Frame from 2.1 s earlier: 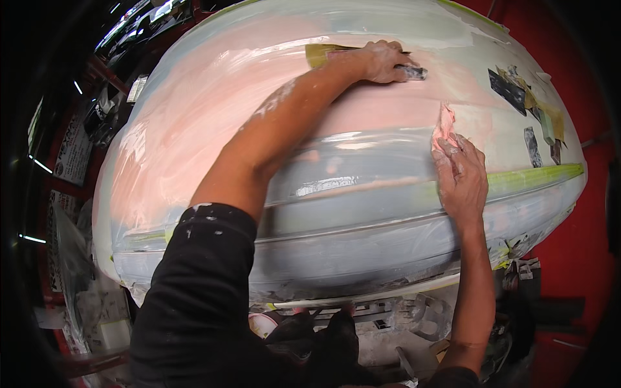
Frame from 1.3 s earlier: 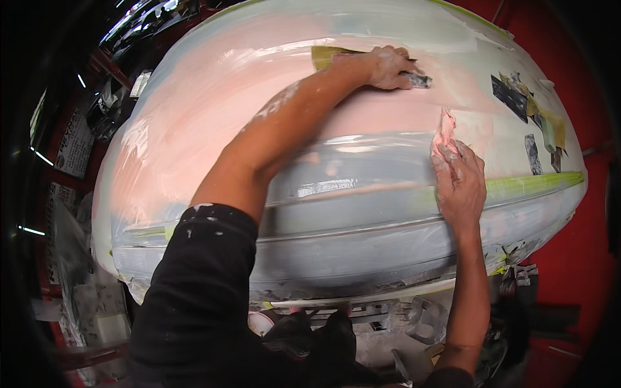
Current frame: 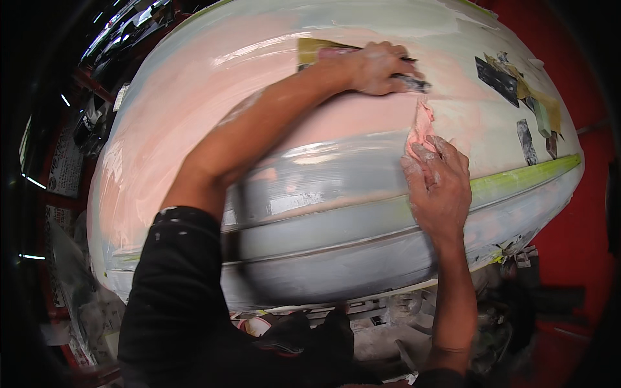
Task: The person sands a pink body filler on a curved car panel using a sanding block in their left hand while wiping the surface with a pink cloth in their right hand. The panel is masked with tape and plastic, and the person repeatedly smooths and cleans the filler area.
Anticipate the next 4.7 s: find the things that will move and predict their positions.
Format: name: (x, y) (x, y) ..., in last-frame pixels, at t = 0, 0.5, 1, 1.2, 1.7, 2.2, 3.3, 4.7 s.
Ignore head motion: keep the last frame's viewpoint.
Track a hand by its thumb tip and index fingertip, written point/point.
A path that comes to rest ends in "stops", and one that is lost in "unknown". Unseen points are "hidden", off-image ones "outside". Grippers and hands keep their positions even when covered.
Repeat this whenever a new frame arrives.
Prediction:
sanding block wrapped in sandpaper: (365, 64) (213, 110) (352, 67) (224, 106) (358, 64) (337, 59) (231, 91) (269, 69)
left hand: (404, 89)/(420, 78) (238, 124)/(252, 100) (390, 91)/(406, 76) (252, 116)/(264, 92) (395, 88)/(408, 74) (376, 78)/(390, 63) (255, 98)/(264, 74) (307, 79)/(319, 59)
right hand: (407, 164)/(418, 149) (409, 163)/(418, 147) (417, 158)/(423, 145) (412, 161)/(421, 149) (412, 157)/(419, 144) (404, 161)/(414, 148) (420, 161)/(426, 148) (418, 157)/(423, 144)

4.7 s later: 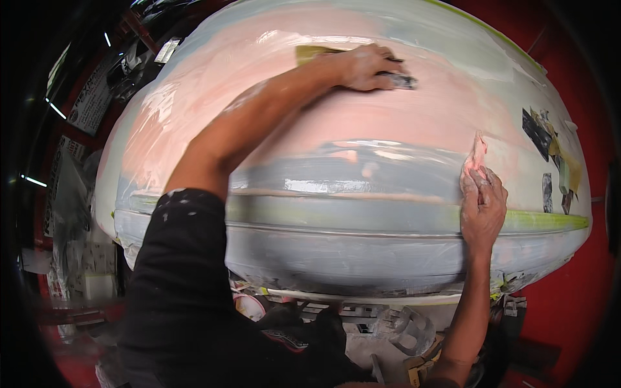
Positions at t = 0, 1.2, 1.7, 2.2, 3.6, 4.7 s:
sanding block wrapped in sandpaper: (359, 66) (432, 79) (326, 85) (382, 71) (412, 70) (197, 91)
pink cloth: (475, 161) (472, 160) (476, 163) (479, 163) (478, 163) (374, 59)
left hand: (392, 88)/(405, 73) (463, 107)/(474, 99) (345, 106)/(359, 86) (407, 93)/(422, 77) (448, 92)/(456, 80) (227, 78)/(216, 51)
right hand: (468, 184)/(474, 175) (456, 184)/(466, 175) (458, 185)/(468, 178) (465, 182)/(474, 173) (467, 180)/(473, 170) (362, 64)/(380, 49)

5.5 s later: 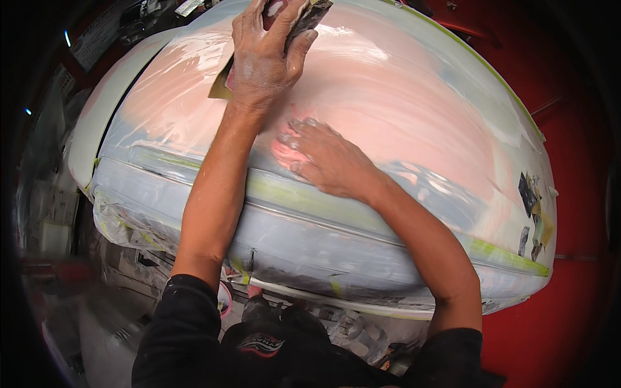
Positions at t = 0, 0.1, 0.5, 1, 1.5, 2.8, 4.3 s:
sanding block wrapped in sandpaper: (272, 41) (267, 41) (277, 39) (302, 50) (304, 61) (283, 50) (280, 33)
pink cloth: (289, 145) (320, 151) (338, 156) (333, 152) (334, 154) (334, 157) (438, 80)
left hand: (306, 34)/outside (303, 32)/outside (303, 31)/outside (321, 47)/(321, 13) (327, 54)/(320, 11) (314, 40)/outside (304, 30)/outside
right hand: (297, 162)/(282, 143) (326, 180)/(315, 155) (343, 188)/(330, 165) (330, 184)/(323, 160) (340, 187)/(328, 162) (339, 190)/(334, 159) (428, 69)/(435, 72)

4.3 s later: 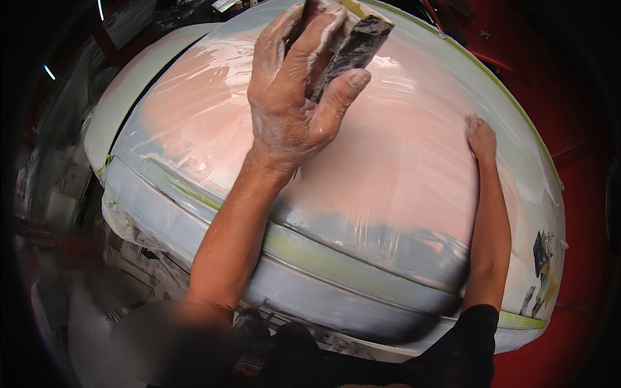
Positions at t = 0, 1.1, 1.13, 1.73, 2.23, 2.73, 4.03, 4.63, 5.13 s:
sanding block wrapped in sandpaper: (328, 73) (279, 88) (277, 88) (296, 74) (312, 96) (316, 100) (263, 80) (277, 85) (321, 130)
pink cloth: (473, 126) (316, 194) (314, 195) (303, 180) (305, 184) (304, 182) (380, 142) (398, 193) (478, 219)
left hand: (357, 72)/(334, 9) (329, 35)/outside (323, 34)/outside (345, 60)/(322, 9) (359, 87)/(349, 39) (363, 95)/(351, 43) (308, 37)/outside (323, 55)/(301, 17) (374, 133)/(383, 98)
right hand: (465, 113)/(470, 115) (307, 197)/(306, 191) (306, 200)/(304, 193) (290, 198)/(296, 178) (290, 203)/(295, 187) (292, 206)/(296, 188) (381, 147)/(385, 130) (399, 208)/(398, 186) (414, 202)/(419, 181)

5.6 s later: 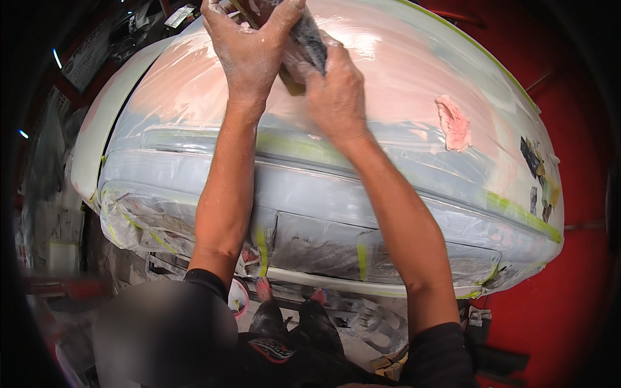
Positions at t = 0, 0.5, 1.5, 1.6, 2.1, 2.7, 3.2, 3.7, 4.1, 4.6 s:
sanding block wrapped in sandpaper: (286, 34) (357, 76) (319, 84) (298, 68) (311, 89) (274, 43) (252, 60) (275, 87) (284, 103) (262, 101)
left hand: outside (332, 48)/(311, 41) (222, 60)/(218, 63) (221, 61)/(218, 65) (219, 62)/(216, 64) (214, 66)/(210, 65) (206, 52)/(206, 57) (202, 52)/(202, 57) (195, 55)/(196, 59) (192, 51)/(194, 55)
right hand: (304, 65)/(320, 37) (339, 84)/(353, 30) (319, 103)/(301, 85) (297, 83)/(280, 68) (308, 112)/(293, 92) (256, 54)/(251, 42) (238, 74)/(229, 61) (274, 108)/(261, 96) (285, 121)/(269, 109) (263, 119)/(249, 106)

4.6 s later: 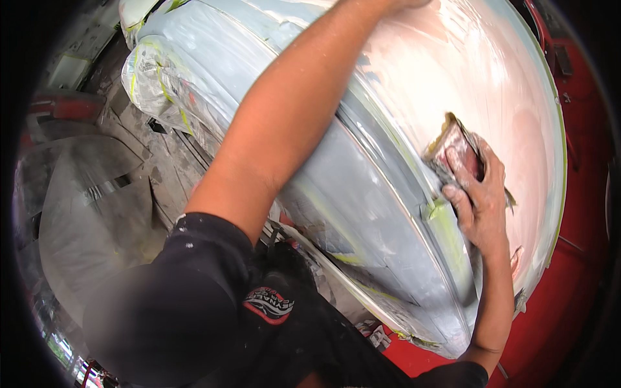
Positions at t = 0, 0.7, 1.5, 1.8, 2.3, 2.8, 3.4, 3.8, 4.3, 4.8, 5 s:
sanding block wrapped in sandpaper: (467, 167) (466, 86) (482, 161) (517, 119) (513, 151) (505, 160) (517, 135) (503, 178) (506, 160) (526, 114) (489, 178)
left hand: outside outside (417, 4)/outside (437, 4)/outside outside outside (438, 14)/(422, 3) (445, 27)/(433, 2) (442, 33)/(428, 11) (454, 43)/(441, 22) (441, 33)/(430, 11)
right hand: (450, 180)/(450, 147) (443, 77)/(441, 53) (458, 173)/(466, 146) (503, 105)/(511, 91) (495, 147)/(506, 126) (486, 163)/(497, 138) (508, 129)/(516, 112) (490, 179)/(501, 155) (491, 159)/(502, 138) (520, 97)/(526, 94) (475, 177)/(485, 152)

